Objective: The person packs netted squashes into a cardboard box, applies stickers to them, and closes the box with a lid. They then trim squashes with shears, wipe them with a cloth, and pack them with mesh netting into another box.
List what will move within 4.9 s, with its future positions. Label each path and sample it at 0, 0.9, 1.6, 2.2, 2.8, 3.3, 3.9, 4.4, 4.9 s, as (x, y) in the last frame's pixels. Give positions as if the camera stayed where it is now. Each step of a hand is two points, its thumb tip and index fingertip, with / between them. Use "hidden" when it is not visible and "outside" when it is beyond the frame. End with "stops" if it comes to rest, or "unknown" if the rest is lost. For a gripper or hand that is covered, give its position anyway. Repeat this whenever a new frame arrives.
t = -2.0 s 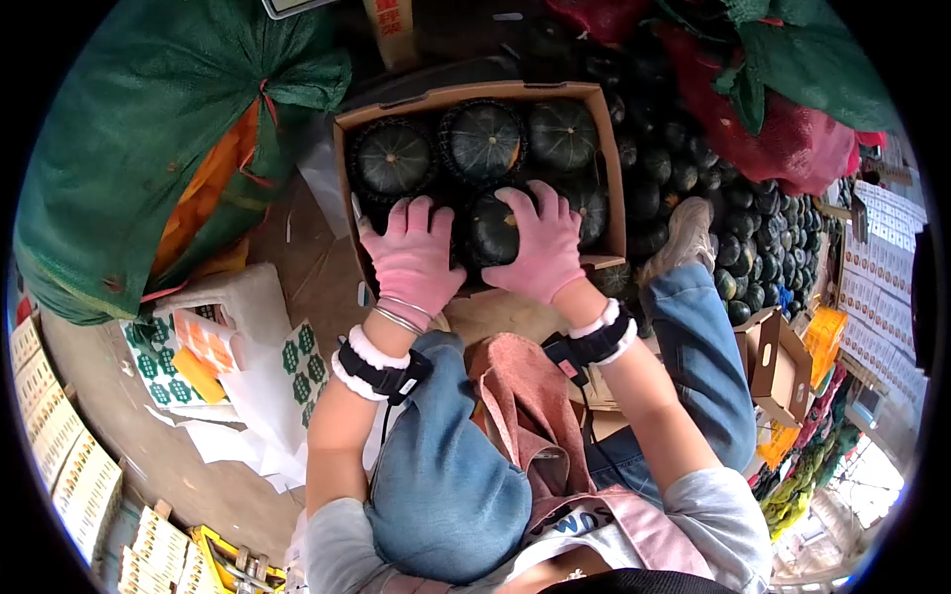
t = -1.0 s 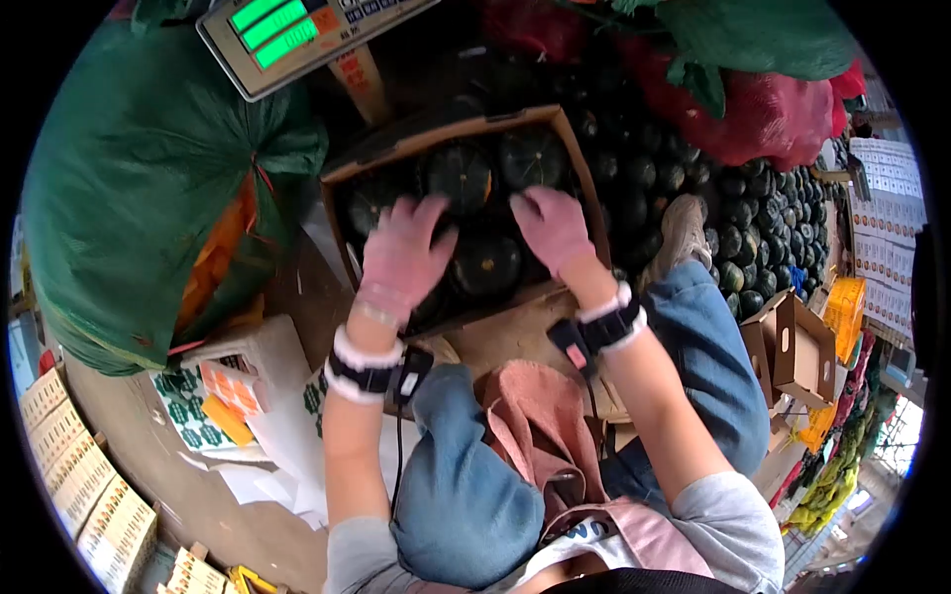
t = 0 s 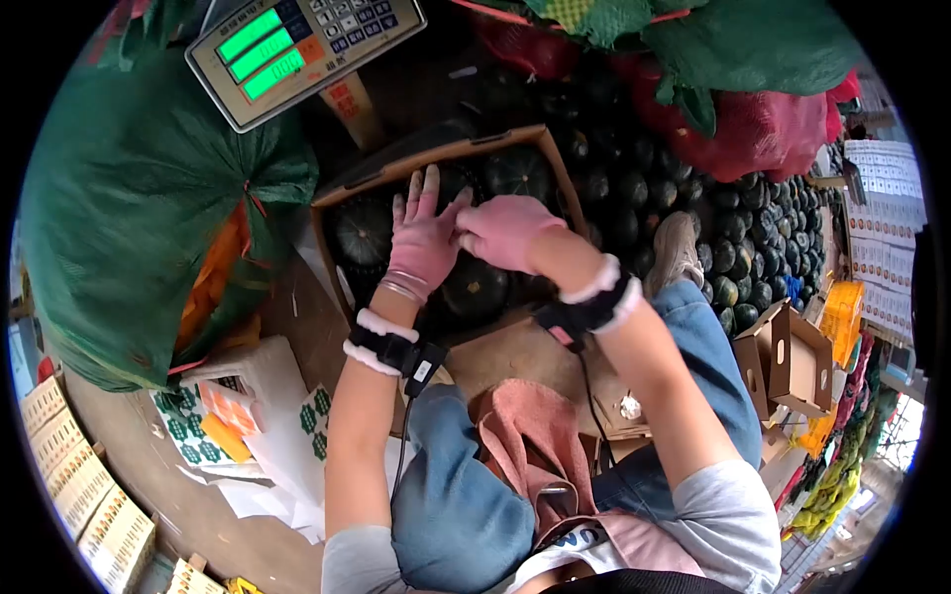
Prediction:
dark green squash: (546, 257) (546, 257) (546, 257) (546, 257) (546, 257) (546, 257) hidden hidden (545, 292)
black foam net sleeve: hidden (479, 290) (447, 311) (449, 362) (458, 382) (469, 398) hidden hidden (539, 288)
left hand: (455, 224)/(463, 191) (469, 360)/(437, 320) (416, 347)/(406, 315) (438, 373)/(433, 349) (455, 400)/(436, 372) (426, 362)/(441, 354) (528, 207)/(534, 183) (527, 204)/(522, 180) (556, 211)/(549, 185)
right hand: (468, 240)/(476, 232) (445, 372)/(464, 348) (459, 341)/(462, 282) (456, 364)/(446, 316) (468, 372)/(451, 355) (516, 420)/(487, 406) (505, 245)/(508, 245) (513, 274)/(513, 253) (596, 259)/(591, 241)

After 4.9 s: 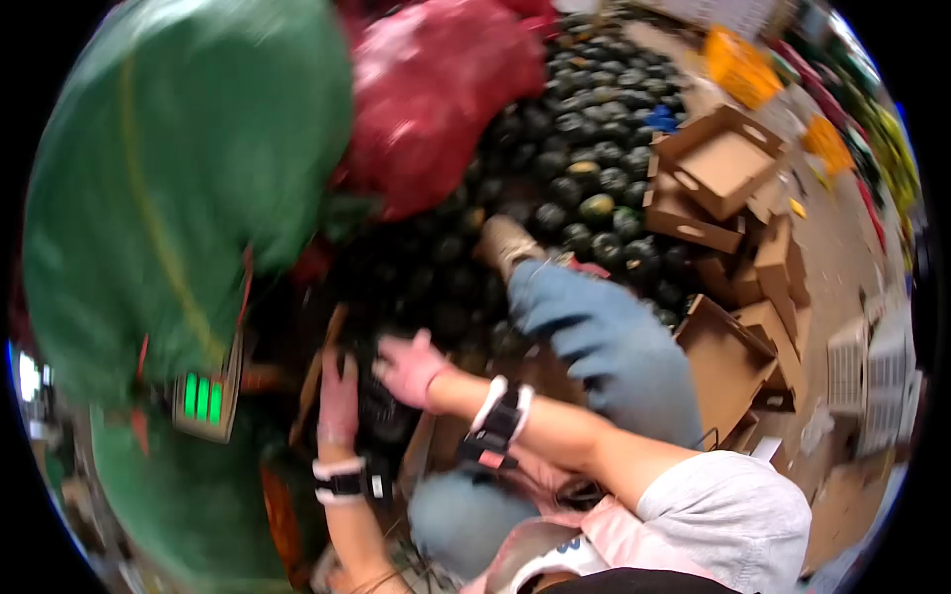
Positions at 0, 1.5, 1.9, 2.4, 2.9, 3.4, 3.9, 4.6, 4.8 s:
dark green squash: (380, 404) outside outside outside outside outside (328, 400) (359, 418) (339, 427)
black foam net sleeve: (380, 404) outside outside outside outside outside (288, 419) (337, 439) (309, 440)
left hand: (352, 362)/(346, 350) outside outside outside outside (399, 518)/(280, 519) (416, 394)/(368, 375) (421, 415)/(372, 389) (423, 415)/(376, 391)
right hand: (375, 369)/(381, 356) (430, 574)/(430, 547) outside (502, 593)/outside (514, 588)/(467, 582) outside/(340, 404) (418, 391)/(368, 368) (423, 396)/(378, 375) (378, 374)/(348, 332)

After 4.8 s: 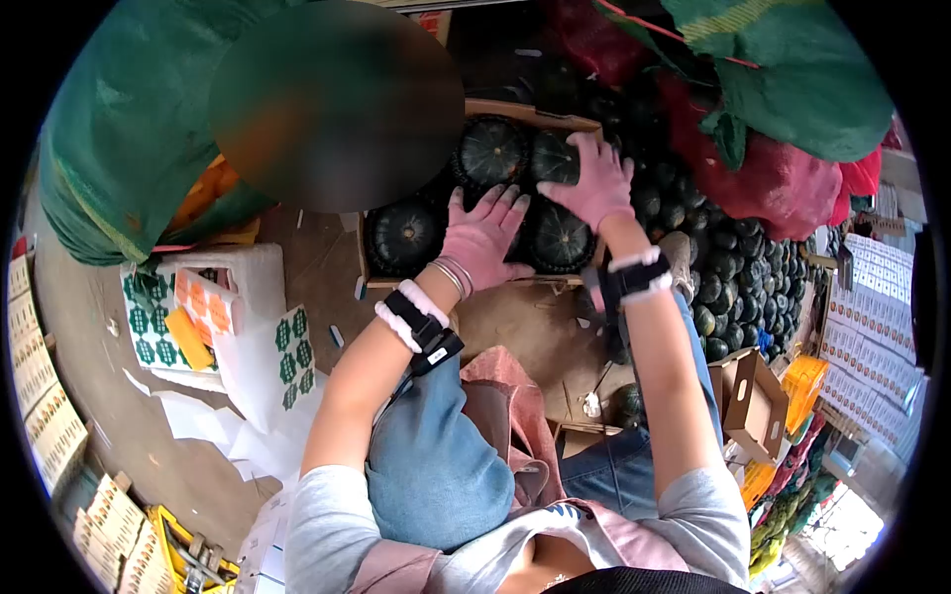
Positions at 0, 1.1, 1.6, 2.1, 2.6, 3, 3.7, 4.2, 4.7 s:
dark green squash: (559, 160) (547, 233) (536, 238) (536, 238) (536, 238) (536, 238) (536, 238) (536, 238) (507, 234)
black foam net sleeve: hidden hidden outside (531, 171) (539, 207) (532, 264) (510, 313) (544, 299) (496, 252)
left hand: (524, 271)/(524, 199) (534, 221)/(526, 186) (512, 191)/(495, 154) (508, 227)/(506, 207) (510, 231)/(509, 217) (490, 244)/(517, 231) (486, 294)/(507, 278) (522, 290)/(518, 276) (467, 214)/(473, 198)
right hand: (543, 193)/(573, 136) (662, 88)/(663, 87) (618, 2)/(592, 29) (531, 233)/(545, 230) (550, 228)/(570, 201) (553, 284)/(545, 251) (540, 305)/(514, 286) (599, 287)/(584, 275) (540, 250)/(541, 231)

